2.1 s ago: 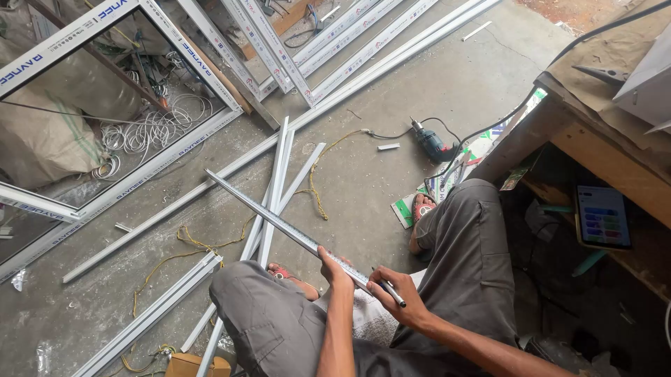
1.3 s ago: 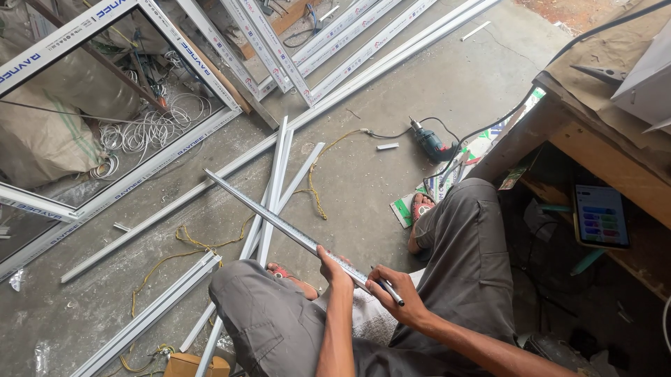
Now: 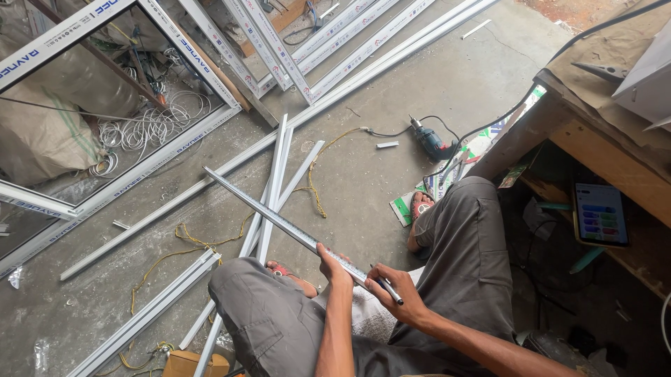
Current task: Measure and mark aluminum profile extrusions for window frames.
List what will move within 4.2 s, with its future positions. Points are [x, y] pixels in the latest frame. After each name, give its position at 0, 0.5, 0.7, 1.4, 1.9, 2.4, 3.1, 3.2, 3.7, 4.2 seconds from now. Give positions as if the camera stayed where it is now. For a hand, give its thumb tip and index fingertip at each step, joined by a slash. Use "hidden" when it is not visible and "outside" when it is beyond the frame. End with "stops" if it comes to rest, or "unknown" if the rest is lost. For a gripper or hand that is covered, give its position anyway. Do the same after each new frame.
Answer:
right hand: [368, 281]/[370, 281] [367, 281]/[370, 282] [367, 281]/[370, 282] [380, 270]/[372, 279] [381, 272]/[374, 279] [378, 284]/[379, 277] [378, 283]/[379, 278] [377, 282]/[377, 277] [376, 278]/[379, 270] [379, 279]/[379, 271]

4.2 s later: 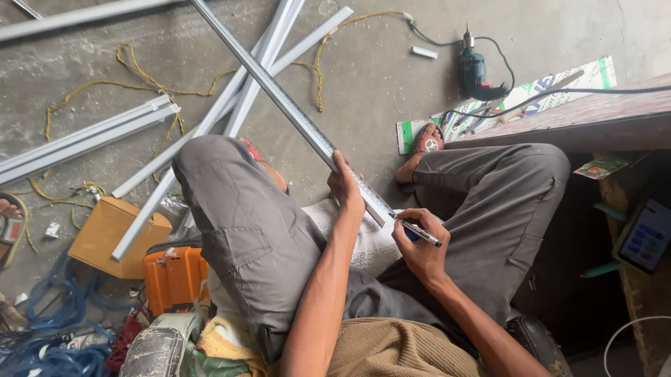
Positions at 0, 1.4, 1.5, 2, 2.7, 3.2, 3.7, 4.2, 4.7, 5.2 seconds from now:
white aluminum profile: [285, 107] [325, 147] [326, 147] [327, 147] [329, 150] stops
black and silver marker pen: [417, 230] [429, 240] [430, 241] [430, 240] [424, 234] [424, 234] [424, 233] [424, 233] [423, 233] [434, 233]

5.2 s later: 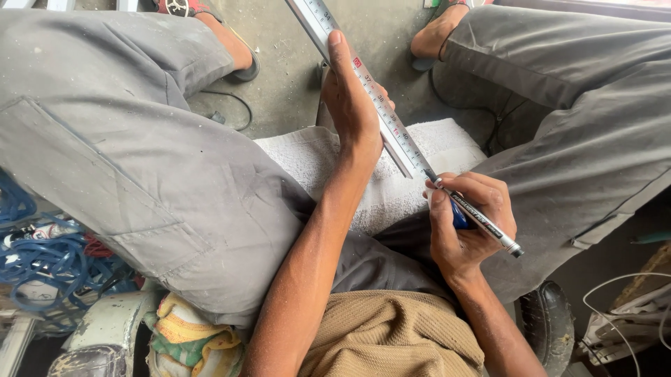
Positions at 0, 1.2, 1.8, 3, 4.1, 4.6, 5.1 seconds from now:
white aluminum profile: [320, 42] [239, 16] [236, 8] [230, 4] [232, 0] outside outside
blue tape measure: [461, 215] [219, 135] [218, 134] [210, 130] [217, 128] [216, 126] [256, 104]
black and silver marker pen: [481, 220] outside outside outside outside outside [292, 25]
left hand: [330, 41]/[367, 65] [228, 96]/[245, 127] [230, 95]/[244, 129] [222, 88]/[238, 123] [229, 87]/[244, 123] [228, 86]/[245, 122] [250, 86]/[276, 107]
right hand: [440, 185]/[450, 182] [231, 46]/[229, 29] [228, 38]/[223, 28] [222, 17]/[222, 8] [228, 13]/[226, 1] outside [243, 7]/[250, 9]

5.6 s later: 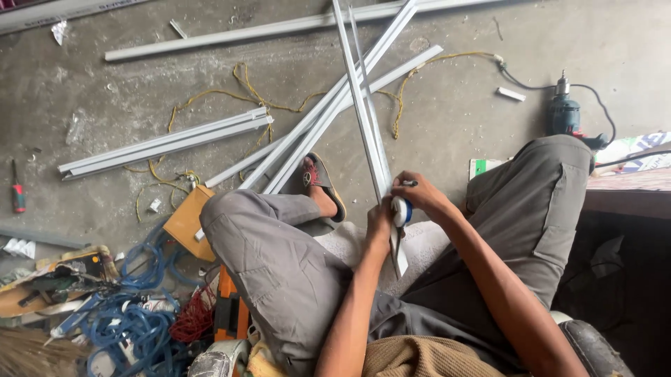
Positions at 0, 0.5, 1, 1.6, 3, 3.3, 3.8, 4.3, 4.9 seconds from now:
white aluminum profile: [367, 131] [376, 137] [379, 139] [350, 59] [322, 84] [322, 84] [327, 106] [336, 114] [336, 114]
blue tape measure: [401, 210] [419, 210] [426, 209] [433, 219] [464, 250] [467, 263] [472, 265] [455, 248] [433, 226]
black and silver marker pen: [408, 183] [431, 191] [450, 197] [455, 201] [487, 232] [483, 249] [483, 256] [471, 237] [457, 213]
white aluminum profile: [166, 142] [166, 142] [166, 142] [166, 142] [166, 142] [166, 142] [166, 142] [166, 142] [235, 62]
white aluminum profile: [327, 115] [327, 115] [327, 115] [327, 115] [327, 115] [327, 115] [347, 119] [356, 119] [356, 119]
left hand: [386, 193]/[400, 207] [401, 195]/[396, 212] [404, 201]/[392, 206] [302, 152]/[289, 135] [288, 184]/[273, 176] [298, 157]/[266, 134] [307, 154]/[285, 155] [253, 128]/[252, 118] [241, 48]/[224, 36]
right hand: [392, 190]/[394, 189] [418, 194]/[416, 187] [431, 193]/[430, 192] [436, 199]/[438, 197] [466, 229]/[467, 228] [476, 252]/[472, 248] [475, 259]/[473, 257] [472, 250]/[468, 249] [436, 208]/[438, 206]

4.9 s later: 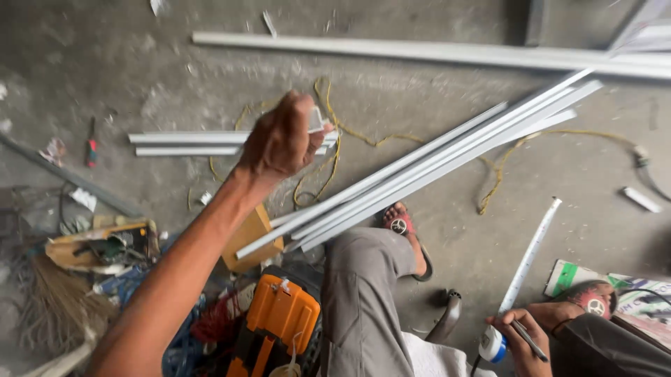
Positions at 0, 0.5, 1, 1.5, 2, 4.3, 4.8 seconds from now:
blue tape measure: [493, 343] [539, 333] outside outside outside hidden hidden
black and silver marker pen: [528, 340] [578, 332] outside outside outside hidden hidden
white aluminum profile: [312, 118] [479, 258] [479, 130] [544, 253] [559, 309] [141, 50] [169, 125]
left hand: [329, 130]/[312, 113] outside [499, 191]/[479, 160] [578, 305]/[561, 277] [598, 351]/[568, 325] outside [66, 83]/[95, 103]
right hand: [502, 321]/[504, 320] [549, 311]/[555, 310] [577, 364]/[578, 368] outside outside unknown

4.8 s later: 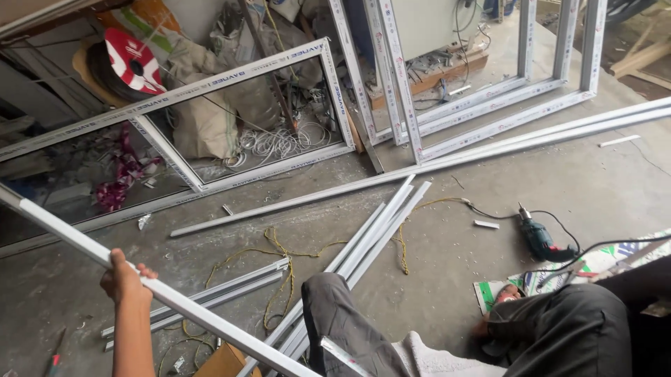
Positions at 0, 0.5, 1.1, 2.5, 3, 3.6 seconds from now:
blue tape measure: hidden outside [387, 114] [372, 43] [353, 77] [367, 56]
black and silver marker pen: hidden outside [398, 98] [379, 18] [366, 60] [372, 37]
white aluminum profile: [157, 288] [294, 275] [331, 169] hidden hidden [326, 148]
left hand: [115, 250]/[125, 262] [300, 281]/[316, 290] [377, 278]/[365, 262] unknown

